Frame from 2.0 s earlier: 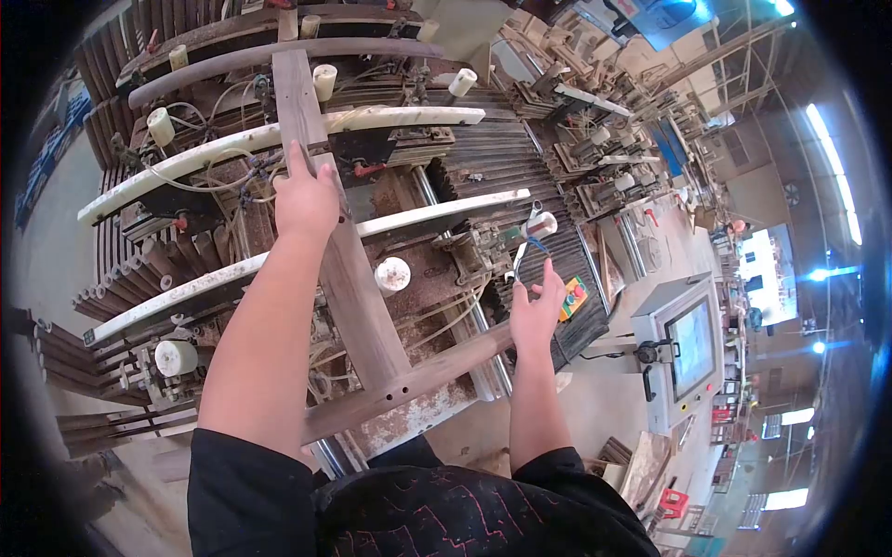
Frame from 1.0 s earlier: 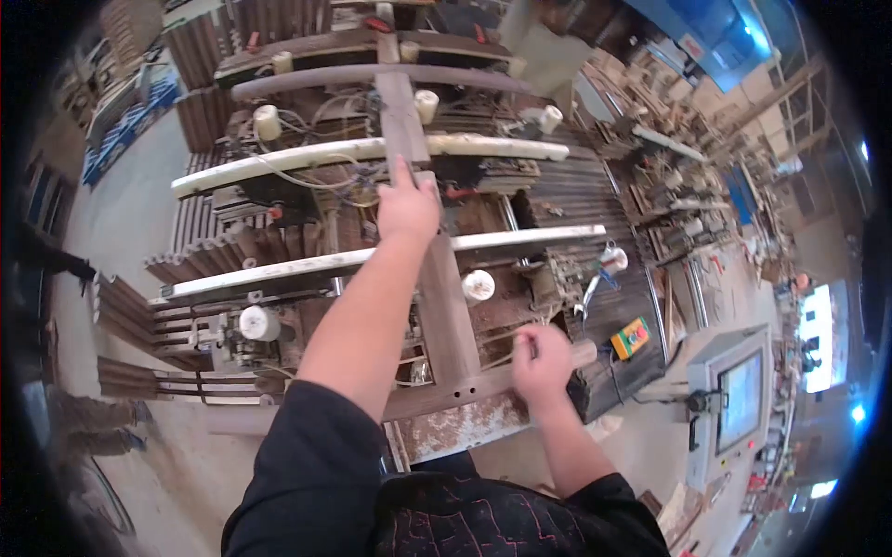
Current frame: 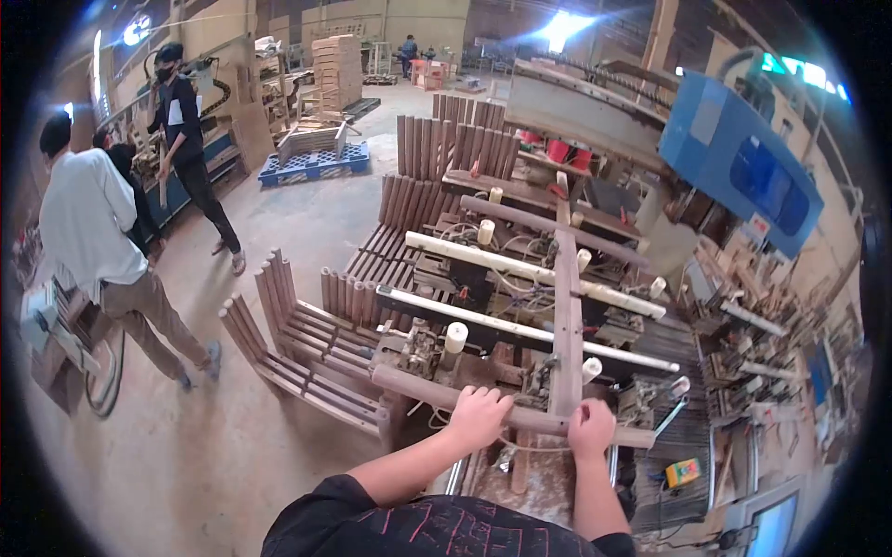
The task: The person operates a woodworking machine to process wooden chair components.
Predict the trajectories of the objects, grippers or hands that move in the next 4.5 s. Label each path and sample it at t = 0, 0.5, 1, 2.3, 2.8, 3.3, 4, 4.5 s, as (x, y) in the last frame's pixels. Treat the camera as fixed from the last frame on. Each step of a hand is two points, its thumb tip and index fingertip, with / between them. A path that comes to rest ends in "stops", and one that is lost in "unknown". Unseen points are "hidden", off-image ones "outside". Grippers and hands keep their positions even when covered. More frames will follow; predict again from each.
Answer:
H-shaped wooden chair side frame: (567, 313) (565, 307) (572, 310) (587, 329) (589, 328) stops
right hand: (581, 411)/(583, 413) (622, 424)/(623, 430) (621, 427)/(621, 432) (621, 454)/(621, 435) (623, 452)/(621, 433) (622, 452)/(621, 433) (614, 451)/(617, 433) (614, 451)/(617, 432)

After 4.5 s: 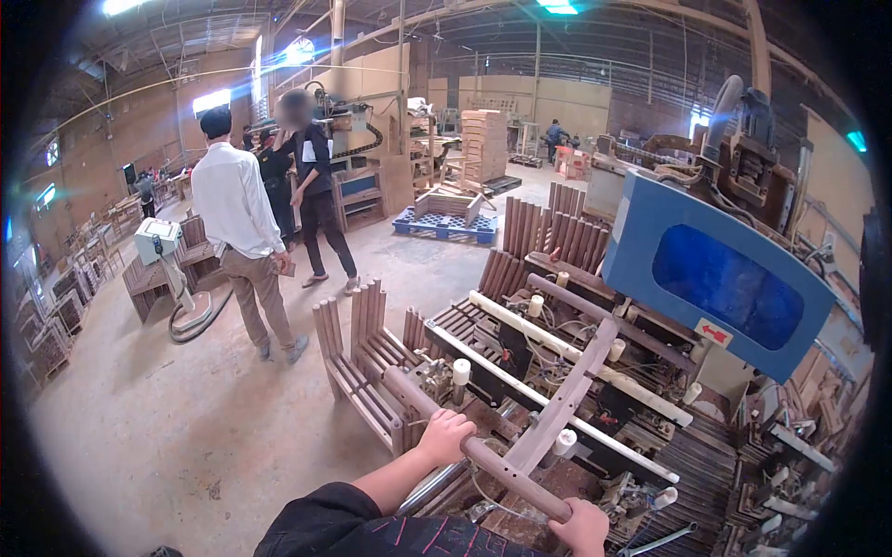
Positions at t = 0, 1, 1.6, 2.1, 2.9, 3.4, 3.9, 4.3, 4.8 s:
H-shaped wooden chair side frame: (571, 390) (567, 393) (566, 392) (573, 398) (576, 405) (574, 397) (559, 395) (550, 389) (541, 381)

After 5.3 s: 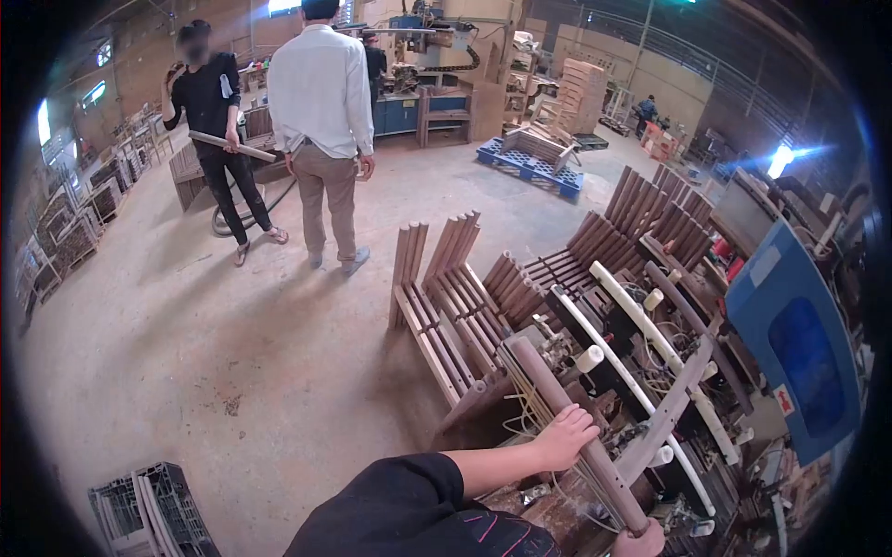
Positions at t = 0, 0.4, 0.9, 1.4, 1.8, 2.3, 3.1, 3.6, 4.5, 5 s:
H-shaped wooden chair side frame: (670, 407) (673, 407) (676, 409) (676, 409) (675, 407) (676, 406) (676, 405) (677, 405) (679, 403) (658, 429)
left hand: (578, 451)/(595, 432) (579, 454)/(583, 444) (582, 454)/(587, 445) (584, 453)/(592, 443) (581, 457)/(594, 443) (581, 458)/(595, 444) (583, 457)/(595, 445) (581, 458)/(596, 443) (564, 463)/(578, 451) (531, 486)/(538, 476)
right hand: (635, 531)/(650, 524) (632, 530)/(649, 522) (634, 526)/(650, 521) (631, 527)/(648, 521) (634, 528)/(647, 524) (634, 529)/(648, 523) (633, 528)/(649, 523) (634, 528)/(647, 522) (609, 531)/(627, 522) (580, 555)/(595, 547)

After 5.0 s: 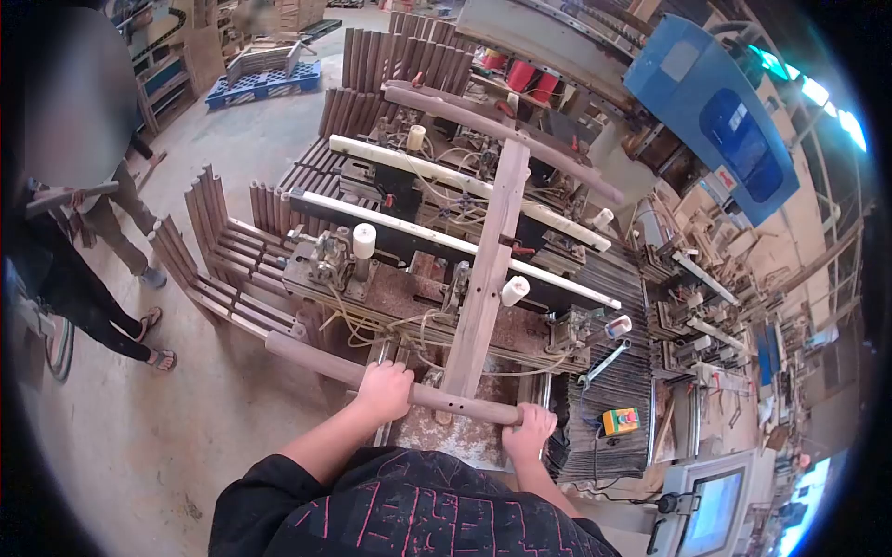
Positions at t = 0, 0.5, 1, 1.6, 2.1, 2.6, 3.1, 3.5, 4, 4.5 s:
H-shaped wooden chair side frame: (493, 265) (485, 297) (472, 320) (435, 296) (297, 434) outside (132, 549) hidden (113, 343) (186, 324)
left hand: (406, 400)/(403, 386) (408, 454)/(413, 443) (396, 452)/(395, 450) (402, 476)/(406, 469) (275, 441)/(283, 443) (160, 524)/(147, 509) unknown
right hand: (513, 424)/(520, 409) (477, 458)/(477, 451) (457, 371)/(452, 368) (425, 412)/(438, 393) (373, 485)/(383, 463) (355, 522)/(344, 504) (268, 485)/(267, 469) (239, 469)/(256, 446) (292, 408)/(301, 410) (272, 425)/(281, 439)

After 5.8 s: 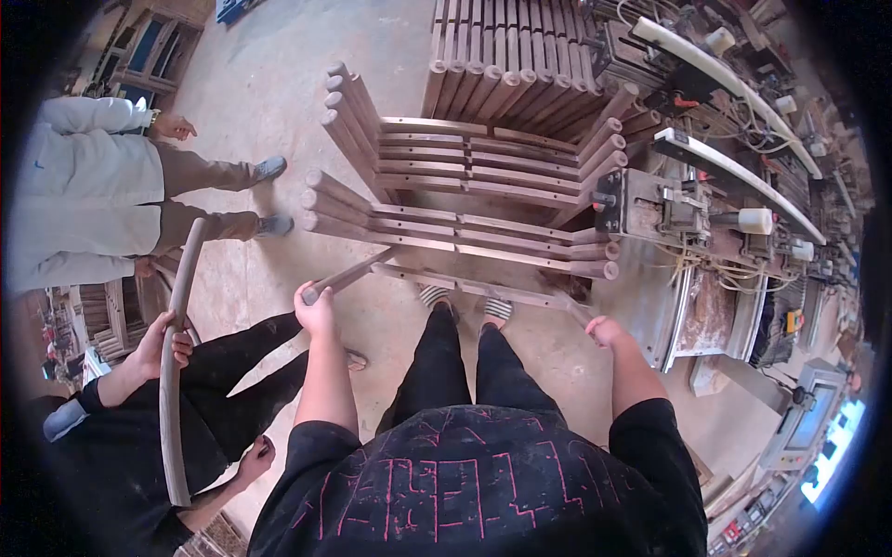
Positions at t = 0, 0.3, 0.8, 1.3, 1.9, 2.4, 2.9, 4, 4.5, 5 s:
H-shaped wooden chair side frame: (471, 285) (470, 287) (464, 286) (461, 269) (463, 247) stops
H-shaped wooden chair side frame: hidden hidden hidden hidden hidden hidden hidden (616, 506) (616, 506) (633, 517)
left hand: (326, 287)/(310, 282) (327, 295)/(311, 287) (321, 286)/(304, 278) (322, 250)/(308, 241) (393, 359)/(389, 353) (364, 330)/(364, 322) (465, 404)/(453, 397) (508, 538)/(503, 533) (532, 552)/(532, 547) outside
right hand: (591, 329)/(584, 334) (593, 332)/(584, 335) (586, 325)/(581, 328) (595, 302)/(608, 289) (581, 316)/(583, 308) (354, 409)/(326, 390) (463, 538)/(439, 538) outside (449, 518)/(449, 514) outside

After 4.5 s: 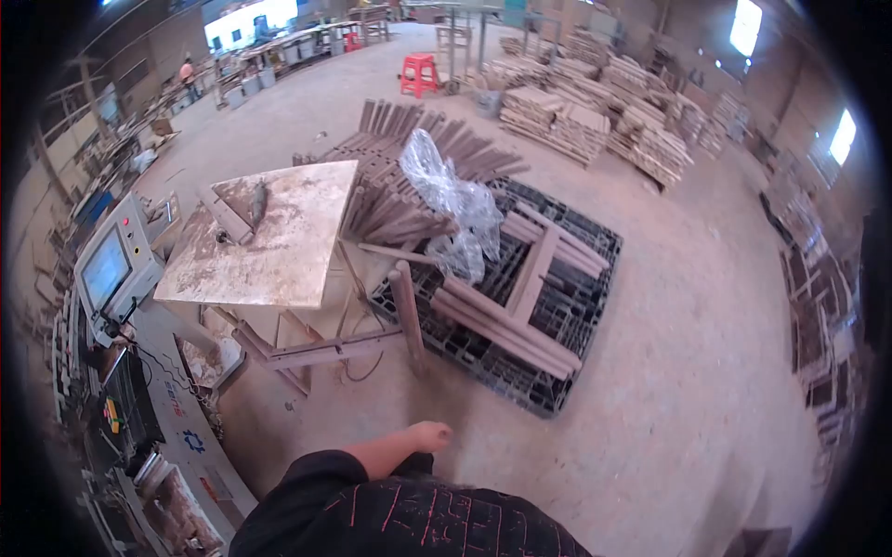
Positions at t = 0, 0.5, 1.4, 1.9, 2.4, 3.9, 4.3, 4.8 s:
H-shaped wooden chair side frame: (334, 351) (310, 340) (333, 365) (341, 410) (322, 451) (300, 507) (341, 530) (387, 538)
left hand: (444, 445)/(446, 437) (401, 293)/(390, 278) (416, 330)/(402, 313) (432, 416)/(431, 415) (383, 482)/(386, 481) (497, 510)/(498, 504) (522, 473)/(524, 470) (472, 556)/(458, 551)
right hand: (524, 503)/(524, 499) (540, 381)/(540, 379) (554, 329)/(552, 329) (545, 311)/(543, 316) (423, 336)/(423, 340) (328, 525)/(315, 527) (360, 537)/(348, 547) (180, 467)/(175, 489)

